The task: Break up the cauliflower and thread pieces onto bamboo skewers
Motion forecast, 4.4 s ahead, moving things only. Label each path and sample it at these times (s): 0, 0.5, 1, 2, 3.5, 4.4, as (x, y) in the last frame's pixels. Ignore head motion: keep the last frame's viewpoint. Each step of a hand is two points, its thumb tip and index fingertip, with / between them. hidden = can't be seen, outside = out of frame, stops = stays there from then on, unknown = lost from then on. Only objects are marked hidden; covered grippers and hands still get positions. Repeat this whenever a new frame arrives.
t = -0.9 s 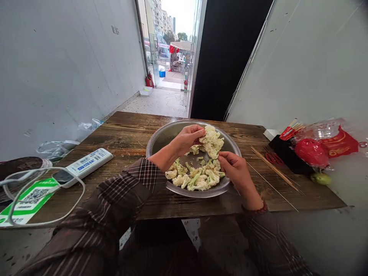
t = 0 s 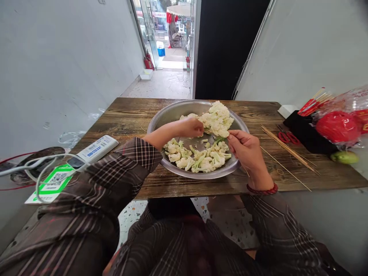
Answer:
left hand: (200, 127)/(201, 124) (193, 145)/(197, 145) (199, 132)/(196, 133) (206, 146)/(206, 148) (205, 150)/(209, 154) (205, 124)/(207, 125)

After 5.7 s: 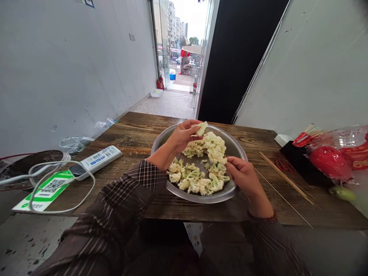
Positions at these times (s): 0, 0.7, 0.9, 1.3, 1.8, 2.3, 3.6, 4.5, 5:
small cauliflower floret: (202, 128) (204, 126) (204, 128) (204, 128) (206, 130) (207, 133) (203, 131) (204, 131) (207, 133)
left hand: (202, 127)/(201, 125) (204, 126)/(199, 124) (204, 127)/(200, 125) (205, 129)/(200, 126) (206, 131)/(201, 129) (208, 134)/(203, 131) (212, 139)/(204, 131) (205, 124)/(204, 129) (209, 128)/(205, 135)

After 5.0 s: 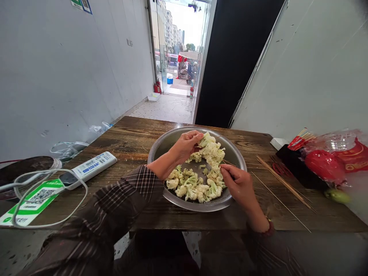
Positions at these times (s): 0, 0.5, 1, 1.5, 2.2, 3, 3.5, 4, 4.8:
bamboo skewer loaded with cauliflower: (212, 152) (212, 152) (213, 152) (215, 152) (211, 148) (207, 143) (206, 144) (207, 144) (205, 147)
small cauliflower floret: (204, 140) (205, 139) (207, 140) (209, 141) (201, 136) (197, 130) (196, 130) (198, 130) (198, 133)
left hand: (206, 135)/(202, 141) (207, 135)/(203, 140) (208, 137)/(205, 142) (210, 138)/(207, 144) (208, 140)/(204, 134) (202, 131)/(204, 132) (202, 132)/(203, 132) (204, 134)/(204, 132) (198, 131)/(197, 131)
right hand: (222, 170)/(217, 169) (221, 169)/(216, 170) (223, 169)/(217, 169) (223, 169)/(217, 168) (220, 166)/(215, 164) (218, 166)/(214, 165) (214, 167)/(210, 165) stops

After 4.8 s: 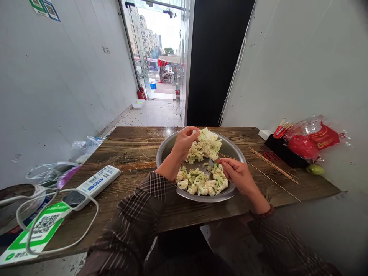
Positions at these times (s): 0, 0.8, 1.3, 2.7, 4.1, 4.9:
bamboo skewer loaded with cauliflower: (210, 145) (213, 148) (212, 150) (212, 148) (218, 156) (213, 159)
small cauliflower floret: (202, 134) (203, 136) (200, 137) (203, 136) (208, 139) (206, 138)
left hand: (202, 132)/(200, 132) (202, 136)/(201, 134) (199, 132)/(197, 131) (203, 134)/(201, 133) (212, 141)/(211, 143) (215, 142)/(213, 143)
right hand: (222, 163)/(216, 162) (222, 163)/(218, 162) (222, 165)/(219, 164) (222, 164)/(217, 162) (214, 140)/(213, 140) (212, 140)/(211, 141)

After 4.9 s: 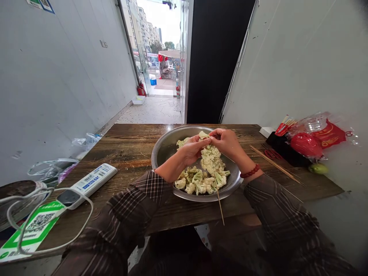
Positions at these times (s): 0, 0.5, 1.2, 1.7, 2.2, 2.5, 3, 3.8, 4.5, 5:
bamboo skewer loaded with cauliflower: (211, 159) (208, 156) (206, 153) (205, 150) (212, 145) (211, 146) (207, 149) (210, 149) stops
small cauliflower floret: (204, 136) (206, 134) (217, 135) hidden hidden hidden hidden hidden hidden hidden
left hand: (213, 141)/(210, 141) (214, 141)/(210, 140) (209, 136)/(203, 137) (198, 125)/(202, 131) (201, 126)/(203, 131) (203, 131)/(202, 132) (198, 127)/(196, 129) stops
right hand: (210, 139)/(209, 140) (211, 139)/(210, 139) (221, 140)/(219, 140) (211, 165)/(208, 160) (220, 162)/(216, 157) (220, 163)/(215, 157) (218, 165)/(212, 160) (222, 165)/(216, 158) stops

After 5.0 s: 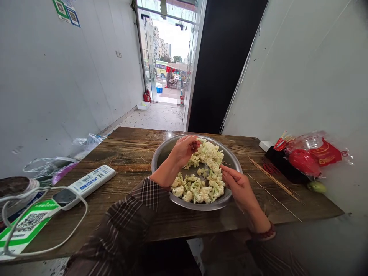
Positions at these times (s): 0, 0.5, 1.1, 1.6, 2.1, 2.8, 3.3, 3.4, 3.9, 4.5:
bamboo skewer loaded with cauliflower: (212, 156) (212, 157) (211, 156) (211, 155) (211, 157) (212, 153) (212, 154) (212, 154) (208, 152) (219, 142)
left hand: (198, 138)/(197, 140) (200, 138)/(198, 141) (203, 141)/(201, 142) (203, 138)/(203, 141) (207, 142)/(202, 147) (208, 141)/(209, 143) (210, 146)/(210, 145) (210, 147)/(209, 146) (207, 143)/(207, 141) (185, 158)/(185, 155)
right hand: (223, 173)/(218, 167) (223, 172)/(218, 166) (221, 171)/(215, 166) (220, 171)/(214, 166) (219, 172)/(214, 169) (219, 168)/(215, 163) (219, 169)/(215, 165) (219, 169)/(216, 165) (217, 170)/(213, 165) (233, 157)/(228, 155)

